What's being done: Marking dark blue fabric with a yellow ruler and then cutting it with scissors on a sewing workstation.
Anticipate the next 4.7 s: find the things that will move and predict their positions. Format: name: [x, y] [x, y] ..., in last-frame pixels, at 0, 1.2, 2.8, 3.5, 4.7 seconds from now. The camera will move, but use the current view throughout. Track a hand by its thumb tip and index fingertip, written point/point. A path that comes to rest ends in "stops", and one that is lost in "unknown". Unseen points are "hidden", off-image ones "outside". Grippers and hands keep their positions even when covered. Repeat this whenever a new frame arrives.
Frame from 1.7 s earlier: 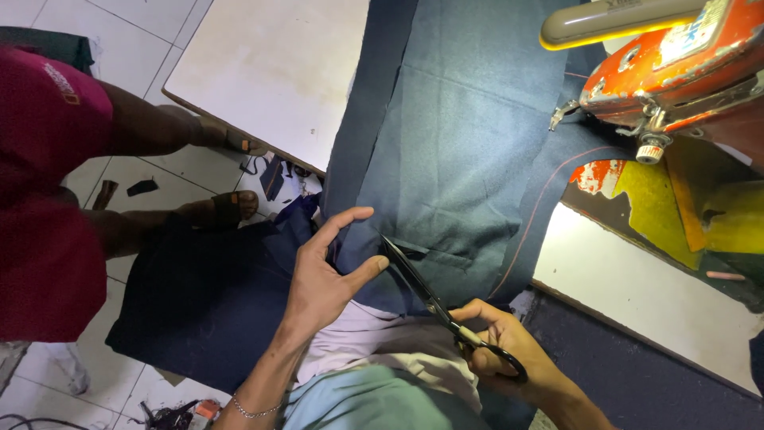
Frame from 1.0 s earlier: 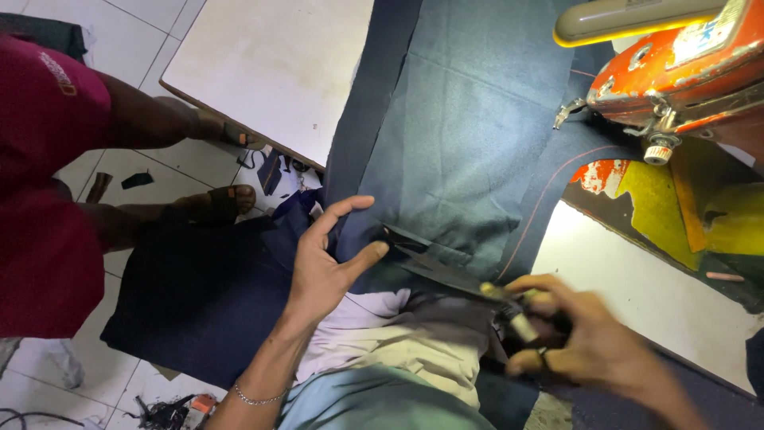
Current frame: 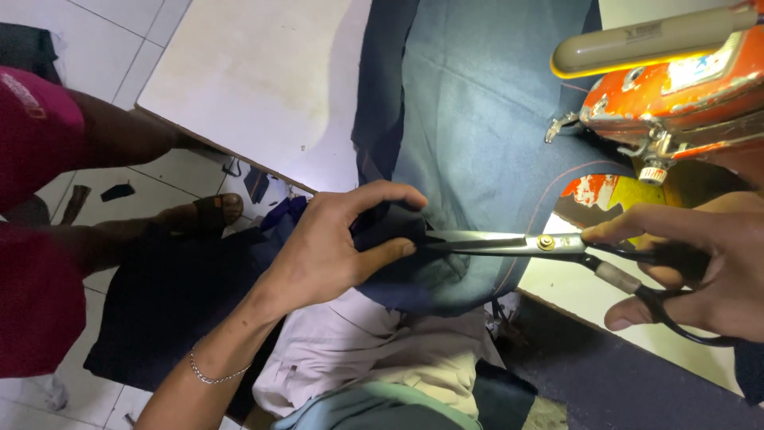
black-handled tailor's scissors: [550, 244] [559, 236] [553, 238] [632, 248] [598, 292]
dark blue fabric panel with pocket slit: [472, 155] [478, 158] [474, 165] [463, 177] [456, 134]
left hand: [414, 246]/[421, 205] [415, 260]/[436, 216] [421, 268]/[422, 226] [403, 270]/[398, 206] [351, 167]/[344, 139]
right hand: [604, 323]/[588, 247] [635, 313]/[600, 233] [630, 301]/[595, 232] [675, 320]/[679, 253] [592, 354]/[614, 306]

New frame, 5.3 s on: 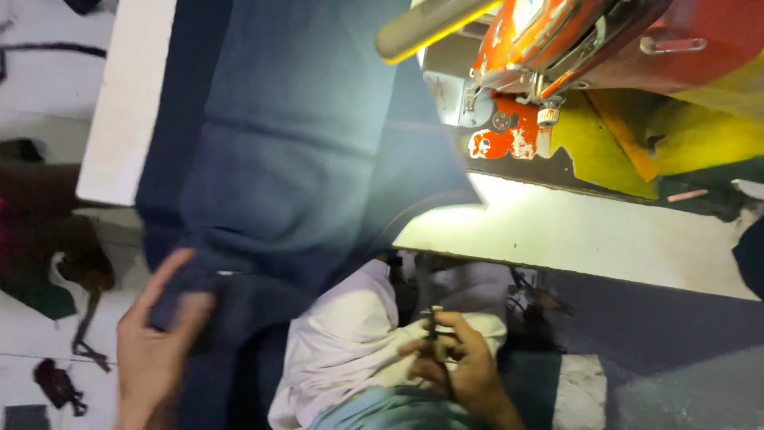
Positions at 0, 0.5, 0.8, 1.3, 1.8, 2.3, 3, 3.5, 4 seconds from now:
black-handled tailor's scissors: [430, 313] [461, 316] [464, 295] [411, 292] [429, 324] [498, 266] [402, 181] [402, 227] [474, 301]
dark blue fabric panel with pocket slit: [292, 155] [206, 86] [231, 189] [281, 153] [306, 215] [378, 244] [347, 248] [350, 263] [356, 263]
left hand: [200, 303]/[185, 260] [247, 131]/[198, 76] [333, 192]/[286, 137] [344, 64]/[315, 12] [340, 109]/[291, 47] [382, 191]/[343, 128] [262, 254]/[262, 238] [324, 255]/[308, 244] [328, 254]/[315, 240]
right hand: [414, 367]/[429, 327] [431, 355]/[452, 324] [436, 342]/[460, 306] [387, 316]/[423, 285] [401, 336]/[425, 304] [489, 286]/[513, 248] [399, 219]/[412, 192] [402, 259]/[408, 224] [474, 349]/[493, 302]

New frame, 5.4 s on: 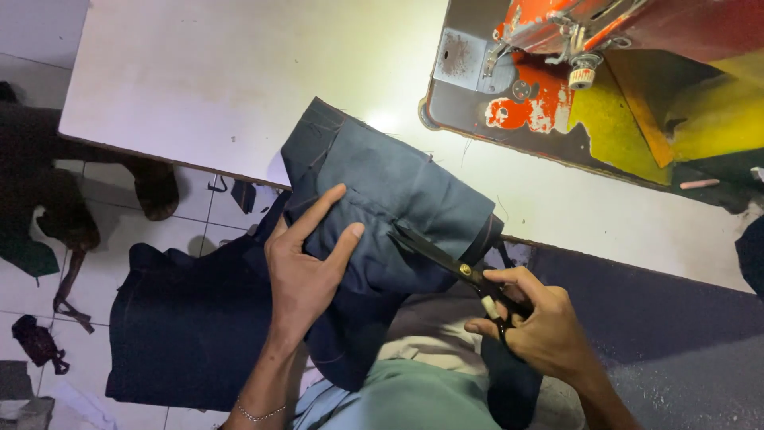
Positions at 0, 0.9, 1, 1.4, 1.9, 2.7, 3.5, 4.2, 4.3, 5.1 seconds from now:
black-handled tailor's scissors: [467, 271] [470, 271] [470, 272] [469, 276] [465, 280] [459, 283] [458, 287] [458, 287] [459, 287] [473, 286]
dark blue fabric panel with pocket slit: [376, 233] [371, 240] [374, 243] [375, 249] [377, 251] [380, 260] [377, 263] [372, 269] [372, 270] [361, 270]
left hand: [355, 223]/[340, 185] [353, 227]/[329, 176] [355, 229]/[334, 178] [357, 238]/[335, 186] [362, 244]/[341, 192] [368, 254]/[349, 202] [370, 254]/[359, 216] [378, 254]/[369, 214] [382, 258]/[373, 217] [383, 267]/[373, 218]
right hand: [469, 332]/[483, 281] [471, 329]/[487, 277] [473, 330]/[486, 278] [477, 338]/[483, 284] [474, 342]/[476, 285] [468, 344]/[471, 290] [467, 348]/[468, 294] [461, 349]/[470, 293] [459, 353]/[470, 292] [478, 350]/[497, 294]

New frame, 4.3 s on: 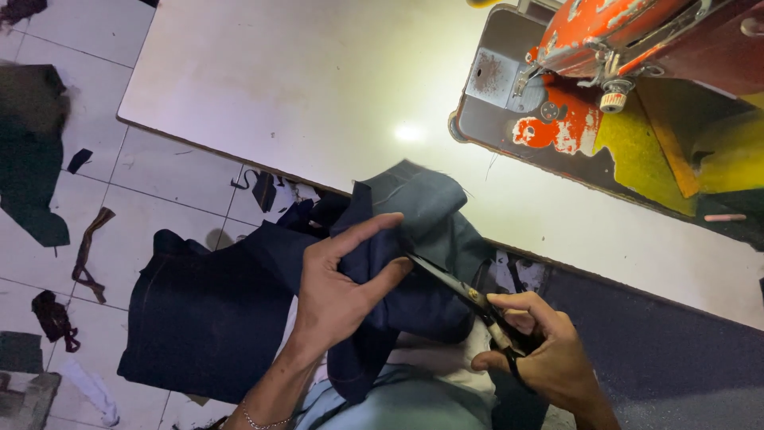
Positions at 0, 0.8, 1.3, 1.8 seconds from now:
black-handled tailor's scissors: [475, 297] [491, 297] stops
right hand: [471, 364]/[486, 304] [491, 361]/[514, 307] [495, 365]/[508, 311] [484, 354]/[519, 308]

